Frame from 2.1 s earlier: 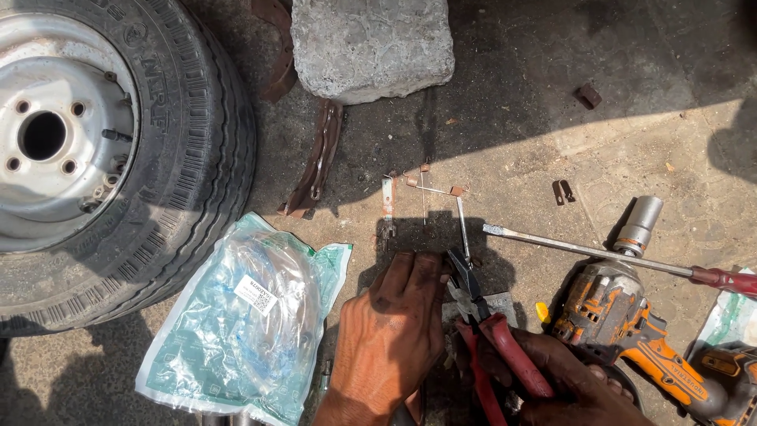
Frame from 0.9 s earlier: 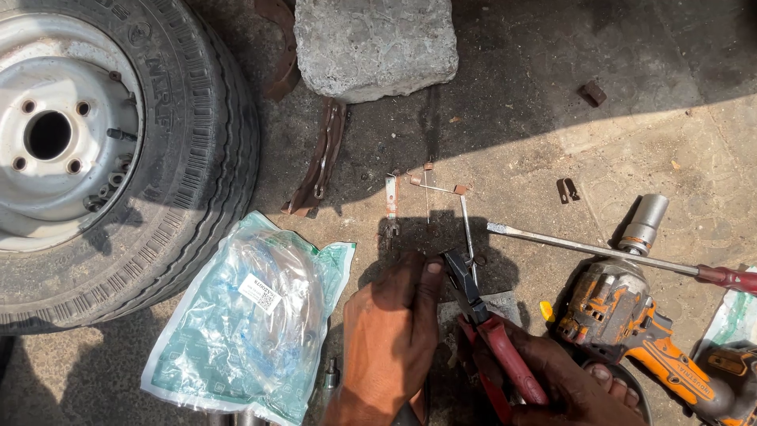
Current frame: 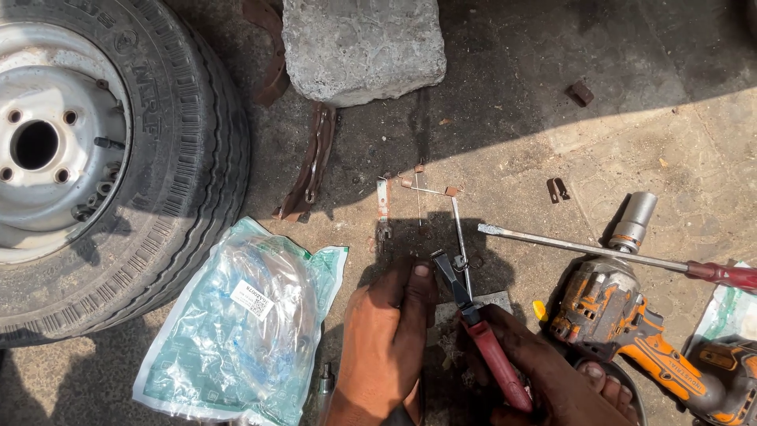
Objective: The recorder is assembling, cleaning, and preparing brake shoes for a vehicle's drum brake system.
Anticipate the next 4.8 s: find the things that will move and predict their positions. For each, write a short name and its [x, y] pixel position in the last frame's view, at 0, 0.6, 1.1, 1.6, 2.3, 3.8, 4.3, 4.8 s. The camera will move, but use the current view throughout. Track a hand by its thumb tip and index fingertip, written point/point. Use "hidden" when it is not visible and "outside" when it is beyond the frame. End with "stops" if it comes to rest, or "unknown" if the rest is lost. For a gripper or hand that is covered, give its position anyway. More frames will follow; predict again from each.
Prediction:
red-handled pliers: [474, 322] [474, 319] [477, 317] [479, 316] [475, 323] [474, 325] [484, 338] [488, 344]
small metal brake adjuster: [436, 257] [435, 257] [439, 259] [441, 262] [437, 267] [437, 274] [442, 279] [443, 288]
left hand: [423, 266]/[425, 287] [420, 261]/[425, 287] [432, 273]/[428, 273] [431, 275]/[429, 275] [427, 281]/[431, 291] [426, 285]/[424, 284] [426, 286]/[430, 320] [436, 300]/[442, 316]
right hand: [510, 404]/[501, 328] [519, 393]/[498, 328] [502, 404]/[494, 341] [506, 409]/[496, 347] [505, 412]/[488, 340] [527, 423]/[505, 362] [514, 423]/[503, 331] outside/[488, 359]

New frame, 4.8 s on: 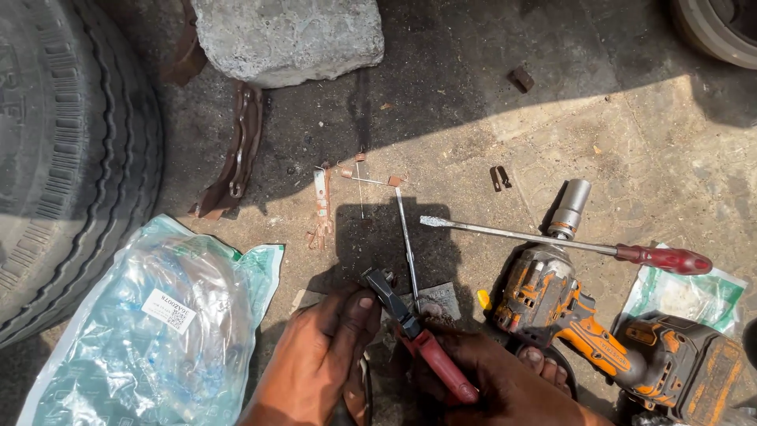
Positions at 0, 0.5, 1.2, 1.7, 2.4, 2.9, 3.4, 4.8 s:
red-handled pliers: [415, 335] [410, 335] [398, 334] stops
small metal brake adjuster: [368, 280] [317, 236] [417, 310] [421, 306] [409, 301] [436, 313] [434, 322] [411, 326]
left hand: [359, 298]/[367, 313] [298, 257]/[319, 290] [378, 307]/[405, 323] [384, 295]/[395, 344] [405, 323]/[401, 291] [419, 322]/[416, 292] [404, 329]/[401, 310] [402, 352]/[399, 307]

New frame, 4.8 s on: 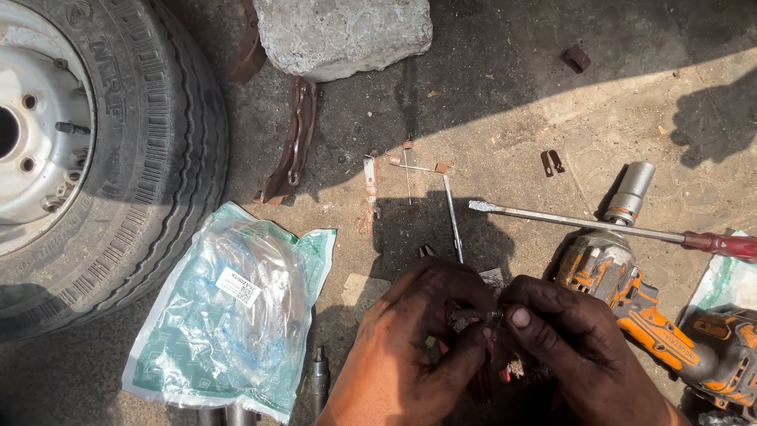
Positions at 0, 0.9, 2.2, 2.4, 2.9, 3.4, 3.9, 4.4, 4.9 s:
small metal brake adjuster: [487, 317] [498, 292] [496, 288] [500, 287] [494, 292] [500, 301] [491, 298] [507, 319] [500, 311]
left hand: [483, 338]/[480, 296] [469, 307]/[472, 282] [460, 308]/[470, 278] [460, 310]/[471, 279] [464, 312]/[473, 286] [466, 310]/[476, 288] [470, 312]/[472, 288] [500, 346]/[495, 300] [491, 335]/[486, 297]
right hand: [517, 316]/[506, 327] [521, 318]/[512, 304] [508, 321]/[517, 296] [510, 310]/[520, 289] [512, 312]/[513, 286] [503, 323]/[500, 294] [509, 324]/[512, 301] [533, 340]/[546, 328] [520, 328]/[535, 308]

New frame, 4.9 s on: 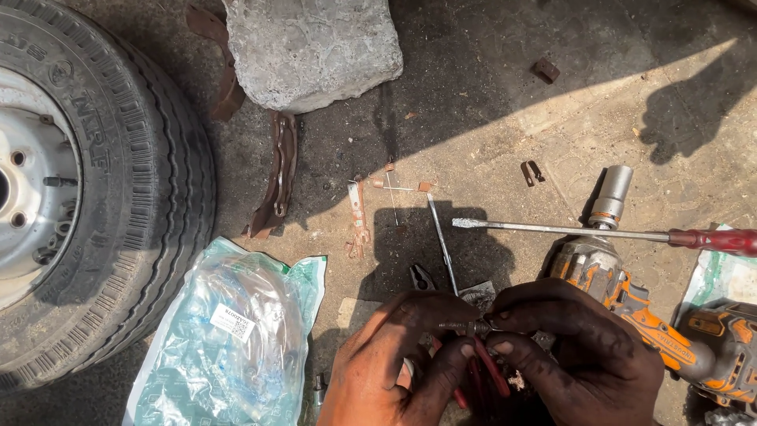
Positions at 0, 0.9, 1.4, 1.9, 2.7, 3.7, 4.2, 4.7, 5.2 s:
red-handled pliers: [455, 338] [455, 338] [455, 338] [455, 338] [455, 338] [442, 323] [435, 319] [430, 316] [405, 296]
small metal brake adjuster: [475, 327] [469, 333] [480, 335] [483, 337] [478, 335] [411, 284] [331, 251] [344, 251] [440, 306]
left hand: [466, 352]/[460, 314] [467, 351]/[454, 318] [463, 343]/[453, 322] [468, 344]/[458, 322] [463, 333]/[457, 308] [387, 293]/[387, 298] [308, 253]/[338, 286] [328, 258]/[334, 280] [422, 306]/[415, 292]
right hand: [497, 342]/[510, 320] [497, 345]/[503, 327] [492, 353]/[497, 335] [493, 352]/[496, 336] [499, 362]/[474, 318] [483, 367]/[483, 321] unknown

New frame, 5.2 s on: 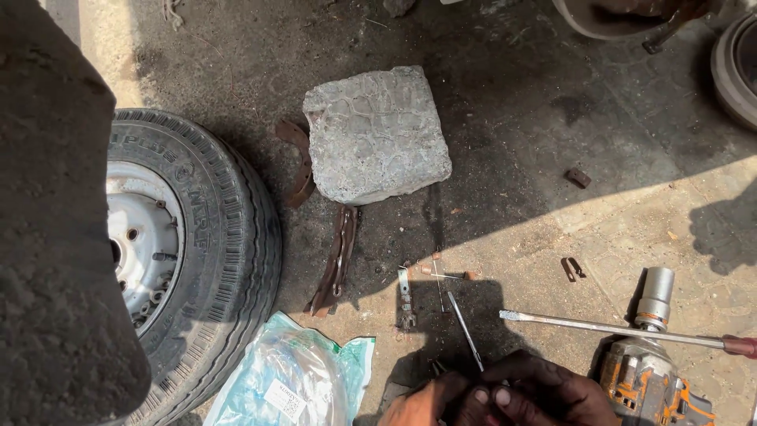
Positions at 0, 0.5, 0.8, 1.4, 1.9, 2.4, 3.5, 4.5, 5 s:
small metal brake adjuster: [487, 393] [530, 395] hidden hidden hidden hidden [517, 416] [530, 400] [547, 402]
curved brake shoe with lining: [300, 163] [300, 163] [293, 160] [398, 253] [562, 397] outside [509, 413] [491, 387] [501, 382]
left hand: [472, 392]/[463, 376] [302, 204]/[292, 189] [300, 199]/[286, 188] unknown
right hand: [505, 401]/[494, 369] [543, 387]/[518, 381] [537, 392]/[496, 375] [554, 384]/[504, 393] [606, 372]/[584, 372] outside/[531, 424] [529, 414]/[523, 395] outside/[534, 395] [546, 424]/[529, 397]

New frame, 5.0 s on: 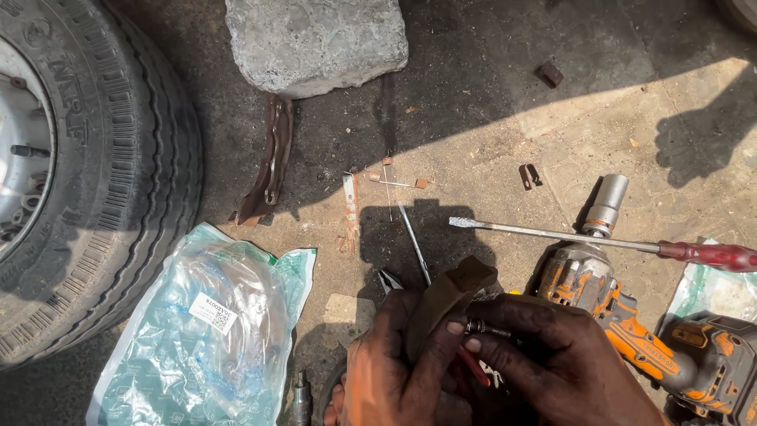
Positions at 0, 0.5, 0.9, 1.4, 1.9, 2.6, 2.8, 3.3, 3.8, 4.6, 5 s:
red-handled pliers: [393, 285] [393, 285] [393, 285] [393, 285] [399, 315] [440, 281] [455, 287] [463, 303] [477, 308] [473, 305] [478, 296]
small metal brake adjuster: [485, 328] [486, 329] [490, 327] [434, 297] [376, 267] [374, 241] [370, 243] [425, 250] [449, 257] [452, 241] [453, 234]
curved brake shoe with lining: [438, 310] [442, 318] [454, 319] [422, 319] [332, 318] [328, 302] [325, 302] [360, 300] [378, 285] [403, 287] [384, 272]
left hand: [451, 329]/[439, 298] [455, 334]/[436, 307] [461, 340]/[420, 300] [419, 309]/[441, 291] [339, 288]/[346, 267] [317, 254]/[353, 245] [306, 250]/[357, 253] [345, 262]/[389, 242] [388, 273]/[414, 235] [414, 308]/[375, 248] [402, 282]/[387, 247]
right hand: [482, 350]/[468, 323] [496, 350]/[490, 320] [500, 345]/[497, 312] [494, 328]/[478, 296] [431, 346]/[426, 295] [470, 346]/[451, 278] [477, 345]/[458, 277] [475, 342]/[461, 253] [476, 338]/[466, 253] [485, 351]/[473, 275] [501, 334]/[467, 307]

